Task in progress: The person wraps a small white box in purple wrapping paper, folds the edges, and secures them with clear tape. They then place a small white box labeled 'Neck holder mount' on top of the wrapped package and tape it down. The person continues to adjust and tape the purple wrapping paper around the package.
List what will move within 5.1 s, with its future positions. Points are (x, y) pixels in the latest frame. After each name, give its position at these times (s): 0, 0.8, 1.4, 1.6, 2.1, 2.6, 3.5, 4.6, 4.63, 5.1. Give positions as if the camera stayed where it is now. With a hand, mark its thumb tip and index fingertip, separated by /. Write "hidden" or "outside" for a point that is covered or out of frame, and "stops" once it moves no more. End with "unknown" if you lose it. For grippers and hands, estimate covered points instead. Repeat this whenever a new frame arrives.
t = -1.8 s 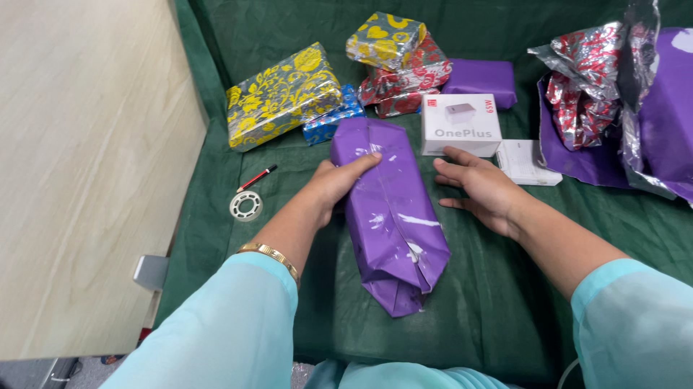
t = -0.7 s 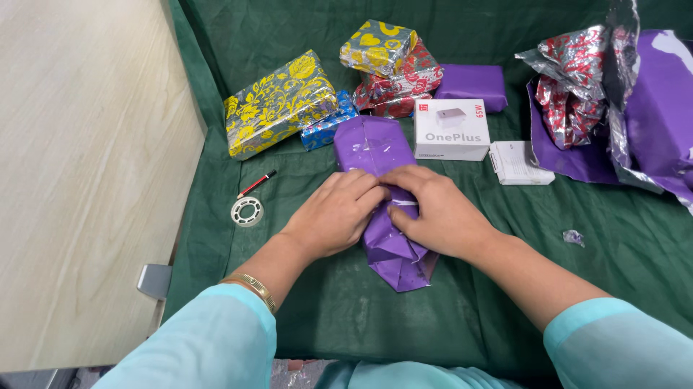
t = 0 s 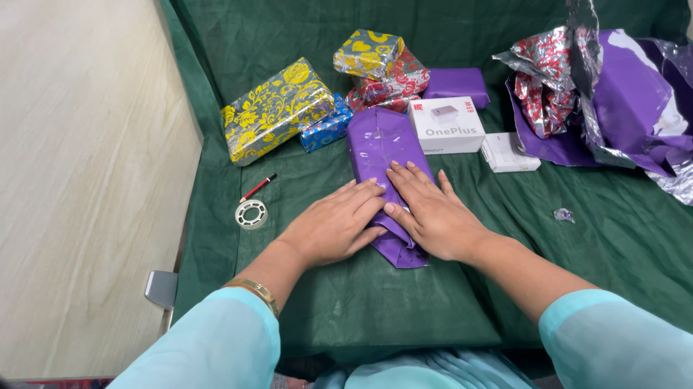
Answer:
long purple wrapped package: (391, 179) (395, 175) (403, 167) (403, 164) (404, 162) (400, 162) (399, 158) stops
left hand: (381, 234)/(382, 199) (389, 233)/(401, 213) (390, 246)/(393, 230) (402, 242)/(396, 229) (399, 231)/(400, 222) (398, 228)/(402, 219) (400, 221)/(403, 204) (399, 220)/(401, 206) (399, 221)/(401, 206) (401, 219)/(413, 195)
right hand: (390, 213)/(391, 172) (411, 234)/(392, 179) (417, 223)/(407, 182) (418, 224)/(410, 183) (445, 252)/(446, 219) (424, 224)/(430, 216) (417, 218)/(421, 201) (421, 214)/(422, 204) (421, 215)/(422, 205) (417, 219)/(420, 208)

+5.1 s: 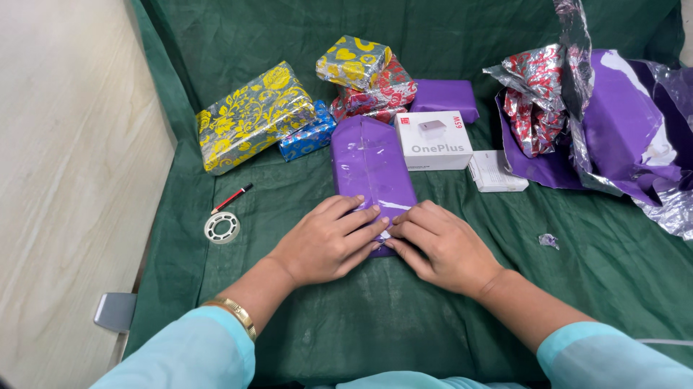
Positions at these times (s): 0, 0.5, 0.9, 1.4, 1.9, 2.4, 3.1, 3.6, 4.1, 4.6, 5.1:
long purple wrapped package: (372, 184) (375, 177) (374, 173) (376, 173) (381, 180) (389, 193) stops
white OnePlus charger box: (433, 139) (433, 139) (436, 135) (454, 92) (475, 117) (460, 131) (454, 112) (458, 116) (457, 116) (461, 133) (451, 139)
left hand: (376, 245)/(388, 220) (374, 248)/(387, 220) (372, 251)/(387, 222) (380, 246)/(389, 219) (387, 246)/(392, 221) (449, 135)/(429, 112) (439, 141)/(417, 105) (438, 144)/(421, 104) (434, 145)/(423, 102) (451, 133)/(424, 113) (440, 109)/(422, 121)
right hand: (392, 246)/(395, 235) (431, 154)/(474, 119) (460, 130)/(478, 137) (471, 129)/(505, 91) (502, 133)/(520, 124) (490, 163)/(491, 120) (481, 111)/(482, 94) (482, 120)/(483, 109) (481, 121)/(481, 113) (499, 101)/(500, 91) (511, 100)/(538, 62)

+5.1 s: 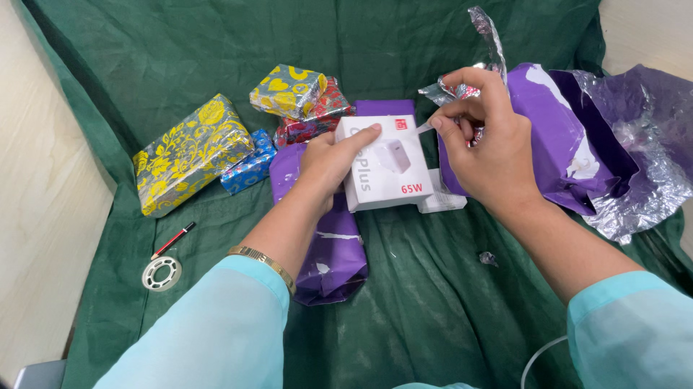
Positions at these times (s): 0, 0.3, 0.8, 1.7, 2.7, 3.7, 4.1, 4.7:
long purple wrapped package: (321, 226) (321, 226) (321, 226) (307, 228) (305, 223) (301, 223) (300, 233) (301, 225)
white OnePlus charger box: (383, 161) (379, 172) (405, 197) stops
strip of clear tape: (423, 128) (452, 109) (439, 148) hidden hidden (343, 295) (314, 301) (312, 287)
left hand: (377, 130)/(366, 140) (368, 147)/(349, 165) (389, 168)/(386, 160) (319, 306)/(315, 269) (326, 277)/(321, 258) (323, 277)/(322, 264) (321, 278)/(317, 260) (323, 290)/(318, 259)
right hand: (438, 119)/(454, 82) (464, 102)/(487, 64) (438, 146)/(453, 95) (354, 305)/(338, 215) (350, 286)/(346, 224) (358, 253)/(371, 192) (336, 288)/(324, 222) (343, 282)/(303, 271)

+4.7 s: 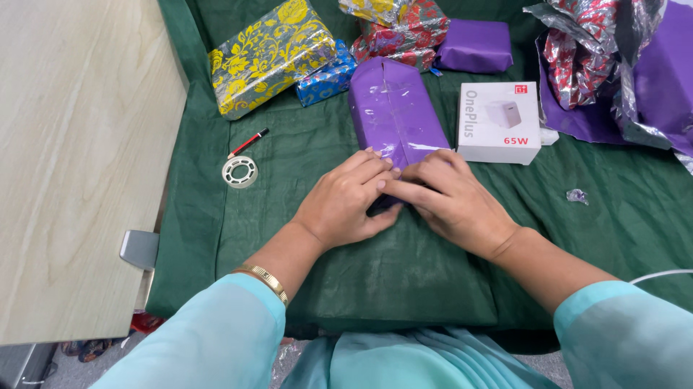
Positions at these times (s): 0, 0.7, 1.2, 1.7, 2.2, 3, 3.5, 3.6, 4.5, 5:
white OnePlus charger box: (499, 121) (499, 121) (499, 121) (499, 121) (499, 121) (499, 121) (478, 125) (474, 126) (483, 106) (474, 98)
strip of clear tape: (406, 188) (401, 176) (398, 178) (400, 175) (401, 173) (404, 185) hidden hidden hidden hidden
left hand: (394, 207)/(394, 175) (411, 198)/(390, 171) (411, 196)/(389, 167) (411, 195)/(390, 167) (410, 196)/(392, 161) (404, 148)/(382, 147) (469, 96)/(461, 85) (453, 105)/(449, 85) (472, 96)/(427, 59) (459, 79)/(426, 70)
right hand: (416, 201)/(385, 179) (408, 183)/(385, 122) (402, 189)/(397, 111) (399, 179)/(397, 123) (394, 168)/(394, 119) (475, 119)/(462, 114) (513, 127)/(530, 114) (500, 136)/(525, 122) (507, 139)/(485, 130) (503, 121)/(506, 109)

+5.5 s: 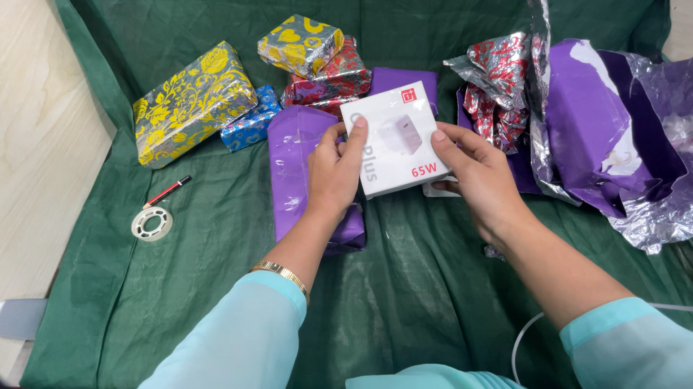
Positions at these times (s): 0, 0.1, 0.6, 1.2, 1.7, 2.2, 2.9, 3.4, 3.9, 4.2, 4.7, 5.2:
white OnePlus charger box: (396, 139) (398, 139) (410, 137) (406, 142) (405, 151) (403, 153) (404, 152) (404, 152) (399, 141) stops
left hand: (362, 122)/(353, 130) (351, 115)/(360, 132) (372, 126)/(365, 138) (382, 141)/(360, 137) (387, 149)/(361, 138) (387, 151)/(361, 139) (389, 149)/(361, 139) (388, 148)/(361, 138) (387, 141)/(355, 139) (390, 145)/(358, 140) stops
right hand: (439, 137)/(429, 132) (444, 133)/(427, 134) (461, 127)/(444, 125) (404, 165)/(442, 118) (406, 169)/(446, 136) (405, 170)/(445, 137) (405, 181)/(444, 137) (409, 178)/(446, 137) (408, 166)/(425, 143) (410, 164)/(419, 163) stops

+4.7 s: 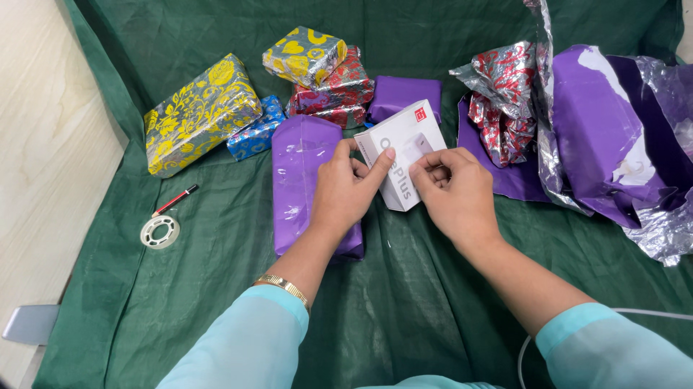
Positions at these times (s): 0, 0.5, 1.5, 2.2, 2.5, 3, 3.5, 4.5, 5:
white OnePlus charger box: (402, 153) (402, 154) (403, 155) (391, 150) (351, 160) (321, 170) (339, 155) (432, 195) (408, 192)
strip of clear tape: hidden hidden (438, 158) (412, 130) (390, 128) (349, 133) (385, 108) (465, 78) (397, 98)
left hand: (393, 155)/(361, 151) (393, 155)/(361, 150) (396, 157)/(362, 150) (400, 144)/(375, 97) (360, 158)/(352, 117) (330, 147)/(325, 130) (351, 133)/(347, 117) (445, 120)/(425, 121) (400, 82)/(404, 96)
right hand: (411, 172)/(422, 166) (410, 173)/(424, 167) (448, 151)/(446, 155) (426, 125)/(439, 91) (403, 116)/(431, 87) (373, 110)/(383, 92) (391, 106)/(434, 71) (472, 72)/(489, 50) (392, 114)/(414, 40)

